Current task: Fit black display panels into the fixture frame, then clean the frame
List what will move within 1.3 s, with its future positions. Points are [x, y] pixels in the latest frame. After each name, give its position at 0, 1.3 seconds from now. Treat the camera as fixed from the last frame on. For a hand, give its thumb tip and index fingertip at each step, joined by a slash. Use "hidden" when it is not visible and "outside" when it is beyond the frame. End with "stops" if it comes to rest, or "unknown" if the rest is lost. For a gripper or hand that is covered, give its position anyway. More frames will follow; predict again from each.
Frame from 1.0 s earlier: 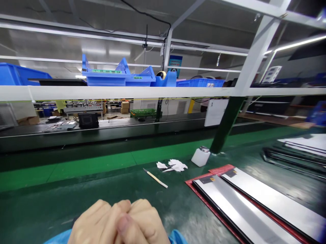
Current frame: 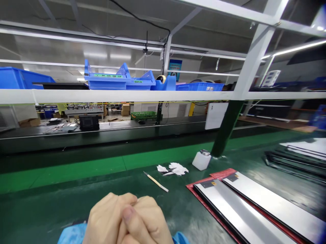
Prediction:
left hand: outside/[139, 206] outside/[137, 194]
right hand: [123, 206]/outside [124, 199]/outside

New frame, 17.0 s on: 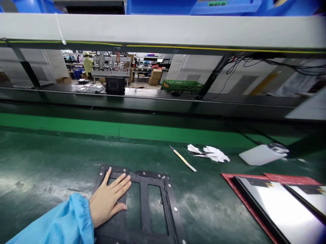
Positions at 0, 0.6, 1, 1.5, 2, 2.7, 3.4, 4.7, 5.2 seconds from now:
left hand: [127, 205]/[133, 183] [127, 206]/[131, 181] [127, 203]/[131, 181] [126, 203]/[132, 183] [126, 204]/[132, 184] [130, 191]/[130, 173] [129, 185]/[128, 181] [126, 180]/[127, 176] [127, 180]/[129, 178]

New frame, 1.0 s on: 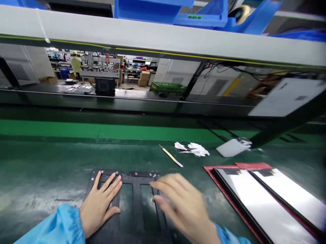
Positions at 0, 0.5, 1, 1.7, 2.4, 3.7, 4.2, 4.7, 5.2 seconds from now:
left hand: [120, 206]/[124, 183] [120, 206]/[125, 185] [120, 207]/[125, 186] [123, 194]/[123, 175] [122, 188]/[121, 184] [119, 183]/[120, 179] [119, 183]/[121, 180] [120, 183]/[122, 180] [120, 185]/[119, 179]
right hand: [155, 200]/[150, 185] [155, 203]/[149, 182] [153, 200]/[148, 181] [133, 205]/[123, 182] [125, 199]/[114, 184] [129, 195]/[117, 181] [128, 199]/[117, 182] [128, 198]/[116, 183] [129, 195]/[117, 184]

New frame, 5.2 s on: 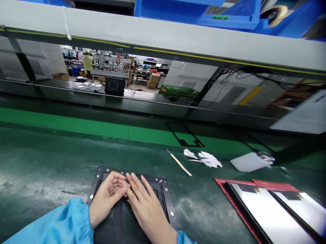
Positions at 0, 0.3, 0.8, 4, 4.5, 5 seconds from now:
left hand: [127, 185]/[125, 180] [126, 186]/[124, 181] [123, 181]/[122, 186] [110, 185]/[115, 186] [100, 190]/[118, 191] [87, 198]/[93, 195]

